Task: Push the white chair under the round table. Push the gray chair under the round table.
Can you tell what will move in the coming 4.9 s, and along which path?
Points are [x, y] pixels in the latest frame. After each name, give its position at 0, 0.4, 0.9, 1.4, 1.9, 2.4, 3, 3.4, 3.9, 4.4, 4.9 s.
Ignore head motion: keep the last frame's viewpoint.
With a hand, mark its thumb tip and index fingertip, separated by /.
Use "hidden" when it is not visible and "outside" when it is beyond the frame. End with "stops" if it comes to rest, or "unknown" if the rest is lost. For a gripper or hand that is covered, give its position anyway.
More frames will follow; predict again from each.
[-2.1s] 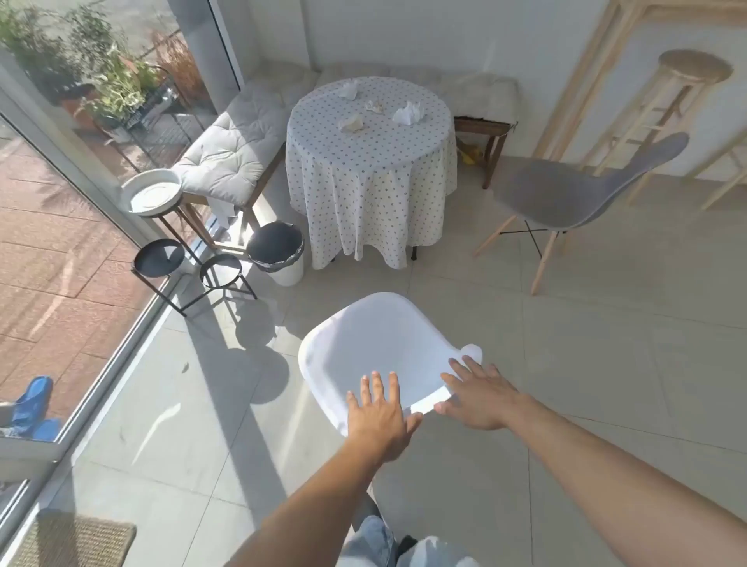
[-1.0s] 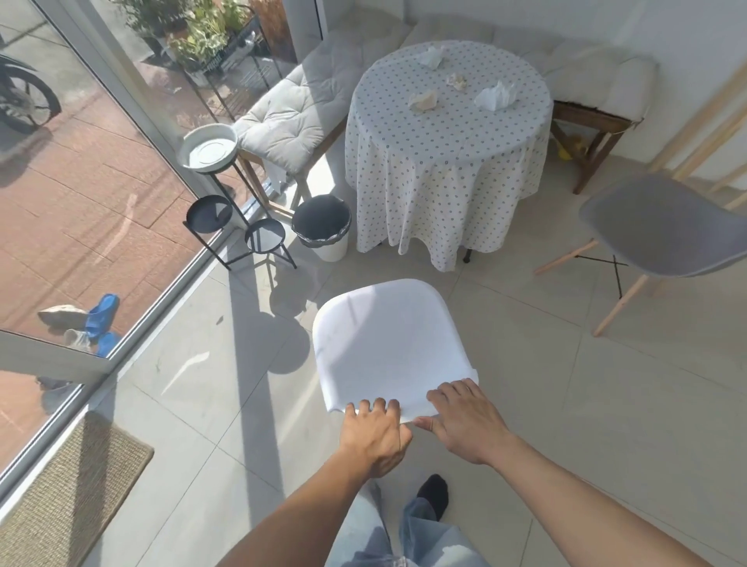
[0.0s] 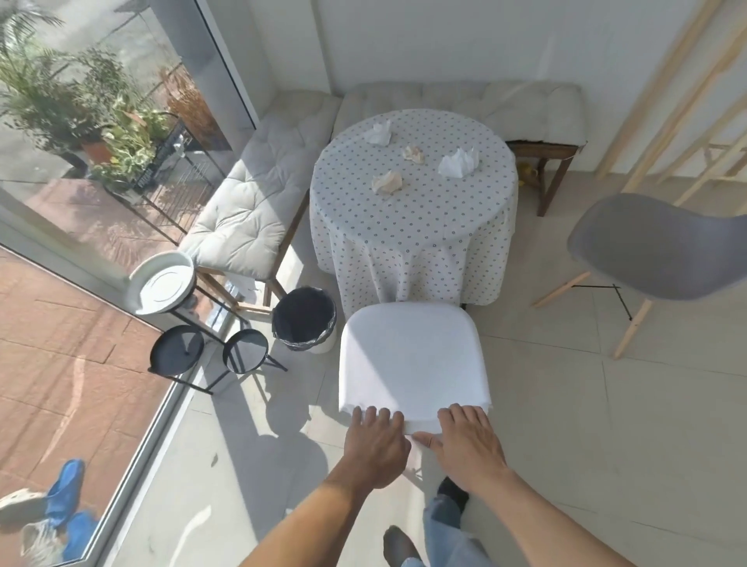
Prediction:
white chair: [413, 362] [412, 319] [408, 292] [433, 298] stops
left hand: [400, 434]/[390, 426] [386, 369]/[380, 366] [380, 310]/[379, 308] [384, 288]/[390, 273] [488, 238]/[486, 217] [701, 229]/[681, 203] outside/[744, 162] outside/[743, 132] outside/[746, 149] outside outside
right hand: [416, 432]/[446, 431] [406, 365]/[435, 375] [401, 304]/[428, 320] [407, 286]/[435, 285] [535, 235]/[564, 227] outside outside outside outside outside outside

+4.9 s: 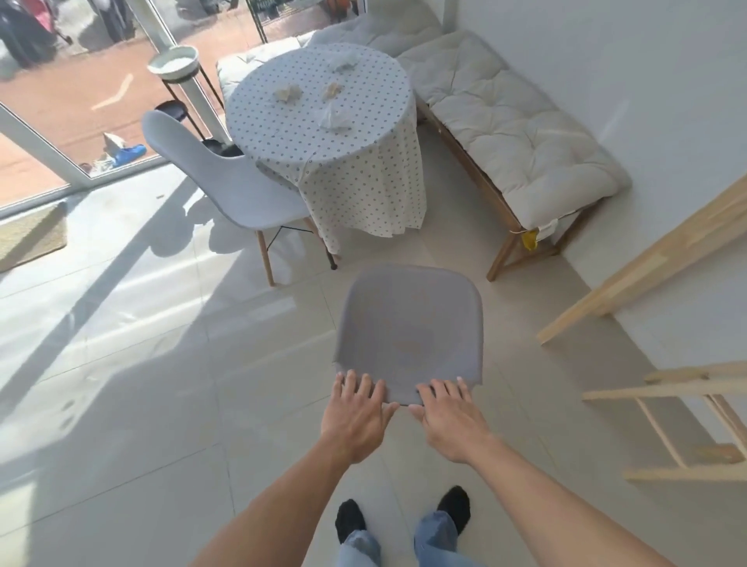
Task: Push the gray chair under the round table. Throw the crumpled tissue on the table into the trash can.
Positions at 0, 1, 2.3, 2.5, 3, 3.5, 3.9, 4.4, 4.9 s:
gray chair: [411, 330] [400, 248] [389, 196] stops
large white crumpled tissue: [335, 119] [335, 119] [335, 119] [335, 119] [335, 119] [335, 119] [327, 118] [319, 81] [325, 97]
beige crumpled tissue: [287, 93] [287, 93] [287, 93] [287, 93] [287, 93] [287, 93] [287, 93] [292, 88] [318, 53]
left hand: [393, 400]/[376, 382] [424, 259]/[403, 272] [395, 153]/[370, 158] [372, 139]/[348, 141] [286, 97]/[270, 95] [262, 77]/[253, 74] [280, 79]/[275, 74] [284, 99]/[295, 92] [306, 61]/[314, 57]
right hand: [414, 403]/[421, 390] [442, 253]/[443, 253] [419, 144]/[417, 140] [396, 128]/[397, 123] [321, 93]/[329, 86] [315, 101]/[314, 87] [336, 120]/[327, 116] [322, 83]/[320, 79] [331, 100]/[326, 94]

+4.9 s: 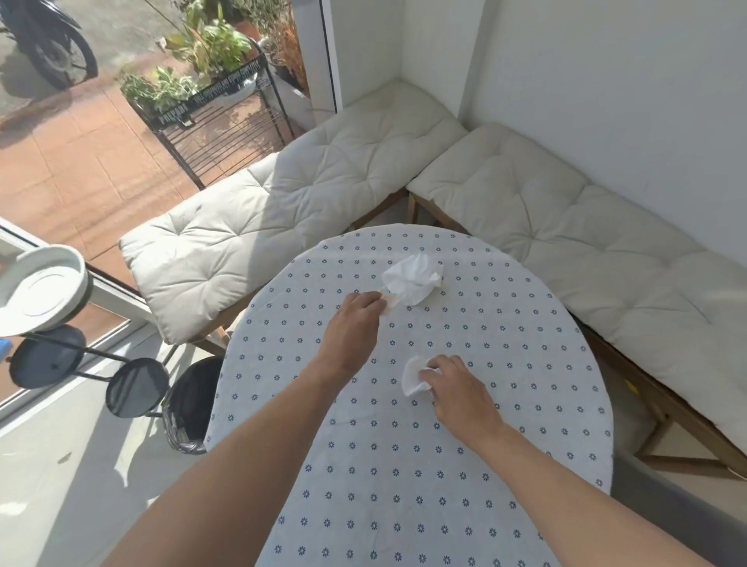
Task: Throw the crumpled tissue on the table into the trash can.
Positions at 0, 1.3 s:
large white crumpled tissue: [417, 375] [193, 366]
small white crumpled tissue: [413, 278] [121, 347]
left hand: [365, 321]/[379, 309] [102, 371]/[120, 353]
right hand: [444, 395]/[426, 380] [194, 382]/[178, 371]

